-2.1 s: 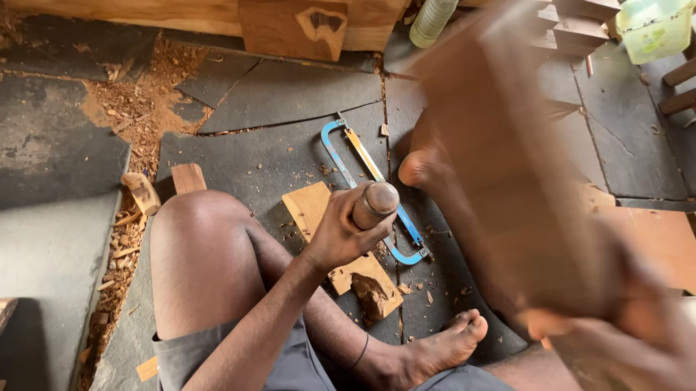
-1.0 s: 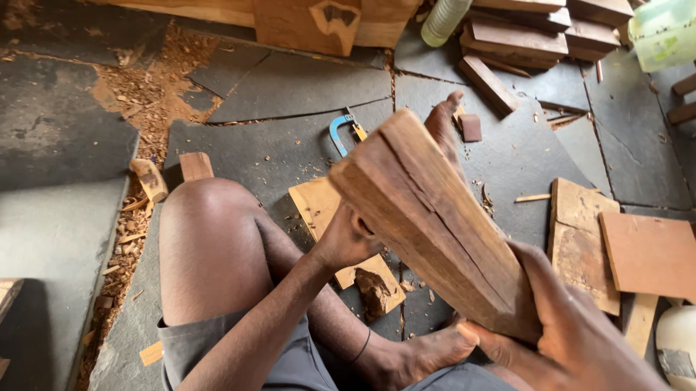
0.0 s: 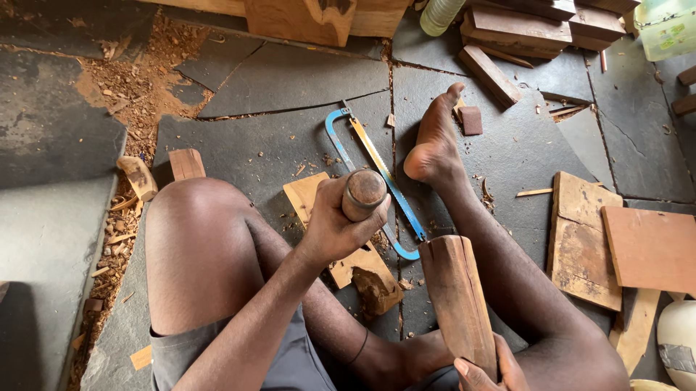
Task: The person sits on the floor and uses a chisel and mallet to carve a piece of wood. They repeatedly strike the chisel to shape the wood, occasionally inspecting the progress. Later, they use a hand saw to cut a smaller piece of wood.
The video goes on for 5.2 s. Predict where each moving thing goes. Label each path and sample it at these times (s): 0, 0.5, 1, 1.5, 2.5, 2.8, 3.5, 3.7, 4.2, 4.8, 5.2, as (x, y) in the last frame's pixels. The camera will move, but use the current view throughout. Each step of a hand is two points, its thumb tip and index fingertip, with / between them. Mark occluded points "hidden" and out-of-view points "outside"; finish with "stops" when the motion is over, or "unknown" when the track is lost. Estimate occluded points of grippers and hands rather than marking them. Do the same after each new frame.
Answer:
wooden mallet: (461, 310) (476, 300) (557, 191) (507, 204) (491, 259) (470, 303) (469, 314) (471, 314) (529, 251) (480, 236) (519, 239)
wooden-handled chisel: (362, 198) (384, 200) (376, 207) (384, 222) (333, 186) (372, 201) (378, 199) (364, 190) (367, 199) (374, 208) (381, 190)
left hand: (386, 205)/(380, 203) (398, 217)/(396, 191) (392, 227)/(386, 195) (394, 240)/(390, 216) (371, 190)/(367, 191) (393, 211)/(388, 205) (395, 210)/(391, 203) (390, 202)/(384, 200) (388, 216)/(383, 200) (397, 220)/(393, 202) (392, 210)/(388, 199)
right hand: (461, 361)/(472, 330) (471, 356)/(487, 322) (536, 374)/(553, 264) (506, 347)/(548, 259) (493, 349)/(532, 268) (468, 356)/(488, 317) (469, 371)/(486, 336) (471, 370)/(487, 334) (508, 352)/(520, 314) (508, 351)/(544, 256) (530, 355)/(567, 270)

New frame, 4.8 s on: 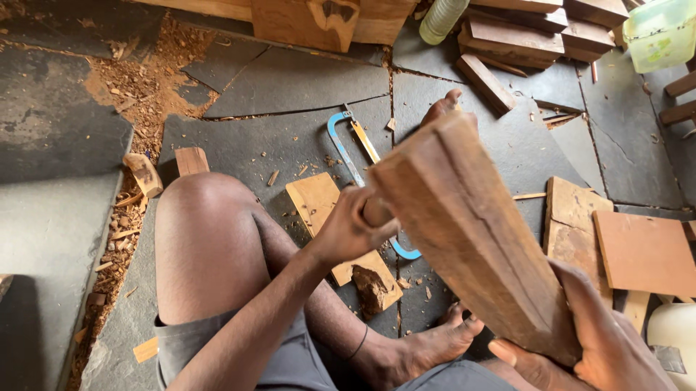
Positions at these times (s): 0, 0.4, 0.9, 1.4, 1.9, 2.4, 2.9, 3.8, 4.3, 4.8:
wooden mallet: (478, 239) (515, 243) (592, 208) (469, 206) (497, 213) (593, 183) (456, 216) (474, 202) (433, 222) (435, 224)
wooden-handled chisel: (376, 211) (384, 193) (376, 202) (377, 214) (385, 205) (381, 204) (372, 218) (380, 215) (367, 229) (363, 225)
left hand: (399, 223)/(395, 206) (394, 213)/(391, 202) (390, 220)/(386, 210) (394, 231)/(394, 207) (398, 226)/(392, 197) (395, 224)/(388, 197) (390, 233)/(389, 202) (393, 238)/(389, 207) (393, 237)/(394, 213) (395, 235)/(387, 192)
right hand: (505, 350)/(539, 259) (525, 354)/(560, 273) (519, 257)/(530, 219) (490, 328)/(533, 243) (508, 333)/(547, 251) (492, 242)/(517, 202) (495, 330)/(522, 243) (487, 341)/(530, 247) (470, 332)/(509, 249) (468, 332)/(501, 252)

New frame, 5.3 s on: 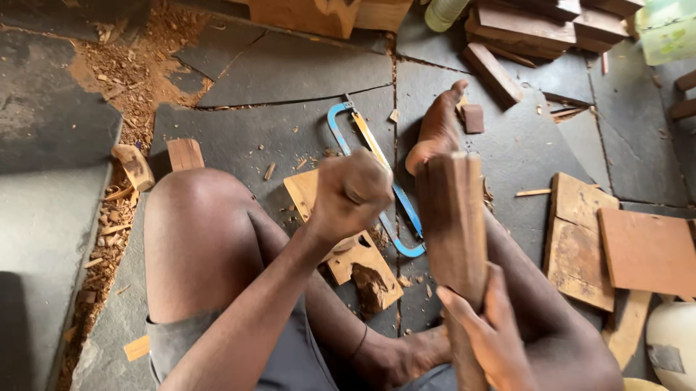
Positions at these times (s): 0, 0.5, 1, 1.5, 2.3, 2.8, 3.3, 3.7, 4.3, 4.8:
wooden mallet: (457, 244) (427, 247) (429, 254) (426, 253) (489, 245) (686, 306) (470, 252) (471, 247) (505, 227) (486, 257)
wooden-handled chisel: (362, 182) (337, 163) (333, 181) (344, 186) (378, 195) (402, 215) (390, 225) (380, 232) (393, 229) (363, 203)
left hand: (391, 194)/(379, 193) (372, 161)/(362, 160) (373, 174)/(352, 176) (385, 185)/(369, 193) (412, 206)/(400, 216) (417, 231)/(417, 210) (411, 250)/(421, 215) (410, 249)/(415, 212) (407, 248)/(412, 221) (397, 217)/(393, 209)
right hand: (444, 294)/(465, 260) (413, 270)/(439, 248) (415, 272)/(441, 248) (410, 271)/(432, 249) (464, 283)/(478, 259) (690, 375)/(624, 296) (506, 372)/(539, 269) (502, 368)/(539, 268) (501, 366)/(549, 276) (498, 370)/(559, 285)

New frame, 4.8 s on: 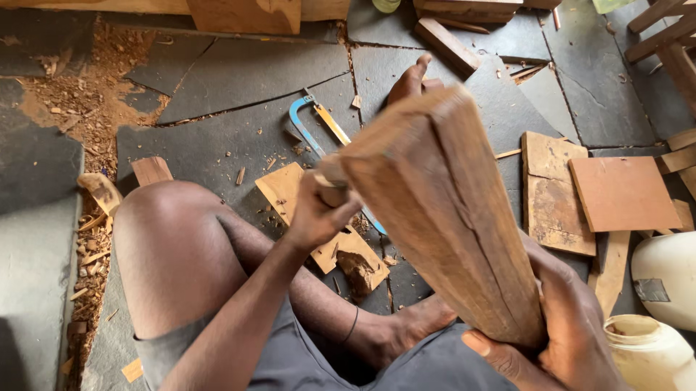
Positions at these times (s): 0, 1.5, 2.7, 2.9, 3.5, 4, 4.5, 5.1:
wooden mallet: (451, 223) (433, 208) (434, 216) (427, 205) (369, 197) stops
wooden-handled chisel: (332, 187) (348, 209) (298, 175) (295, 169) (433, 185) (464, 198) (456, 182) (425, 170)
small carved wood piece: (326, 233) (326, 233) (326, 233) (326, 233) (313, 230) (306, 226) (313, 224) (302, 227)
left hand: (366, 196)/(362, 188) (378, 217)/(376, 196) (336, 156)/(324, 168) (335, 154)/(323, 158) (298, 235)/(298, 198) (293, 232)/(287, 225) (295, 235)/(292, 228) (291, 229)/(291, 229)
right hand: (472, 328)/(520, 239) (481, 330)/(512, 220) (417, 234)/(443, 210) (410, 224)/(442, 202) (396, 212)/(407, 196) (430, 218)/(432, 201) (423, 188)/(426, 192) (386, 181)/(396, 170)

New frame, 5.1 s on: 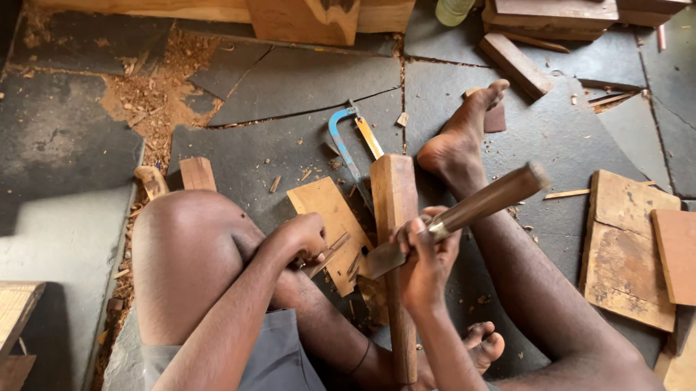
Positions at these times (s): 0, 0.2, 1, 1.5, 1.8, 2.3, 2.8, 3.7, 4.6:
wooden-handled chisel: (459, 216) (441, 226) (469, 244) (469, 240) (457, 231) (442, 222) (443, 223) (323, 203) (278, 178)
small carved wood piece: (327, 255) (322, 254) (333, 247) (335, 246) (337, 239) (347, 234) (344, 237) hidden (314, 255)
left hand: (318, 253)/(319, 253) (315, 253)/(312, 248) (308, 254)/(312, 252) (305, 251)/(306, 250) (309, 241)/(317, 243) (323, 243)/(331, 232) (317, 236)/(320, 235) (354, 205)/(343, 206) (308, 158)/(298, 173)
right hand: (413, 225)/(428, 211) (395, 233)/(408, 223) (418, 248)/(432, 239) (418, 245)/(433, 234) (412, 242)/(435, 218) (401, 234)/(424, 216) (400, 235)/(423, 217) (357, 263)/(354, 230) (386, 265)/(426, 219)

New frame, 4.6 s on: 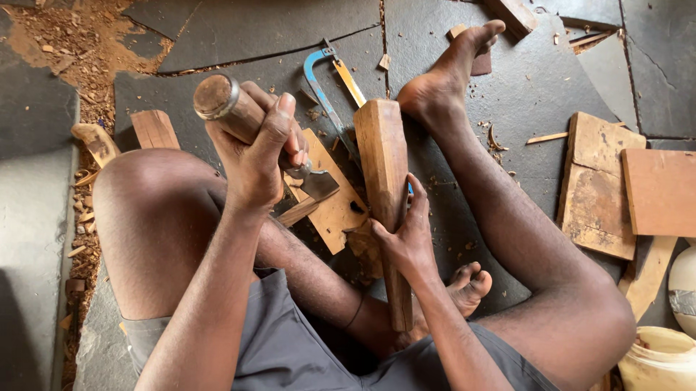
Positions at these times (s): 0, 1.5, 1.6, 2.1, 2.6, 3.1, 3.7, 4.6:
wooden mallet: (387, 195) (409, 197) (407, 197) (591, 162) (425, 168) (376, 169) (378, 145) (382, 172)
wooden-handled chisel: (252, 125) (282, 103) (289, 101) (341, 121) (333, 165) (337, 164) (340, 164) hidden
left hand: (286, 99)/(276, 119) (314, 79)/(307, 98) (325, 84)/(316, 103) (374, 129)/(363, 141) (375, 165)/(366, 154) (370, 185)/(352, 138) (375, 175)/(368, 152) (377, 184)/(370, 146)
right hand: (372, 223)/(412, 173) (397, 211)/(408, 194) (392, 214)/(408, 194) (532, 255)/(524, 162) (475, 306)/(529, 164) (440, 317)/(489, 151) (431, 321)/(497, 151) (436, 313)/(477, 156)

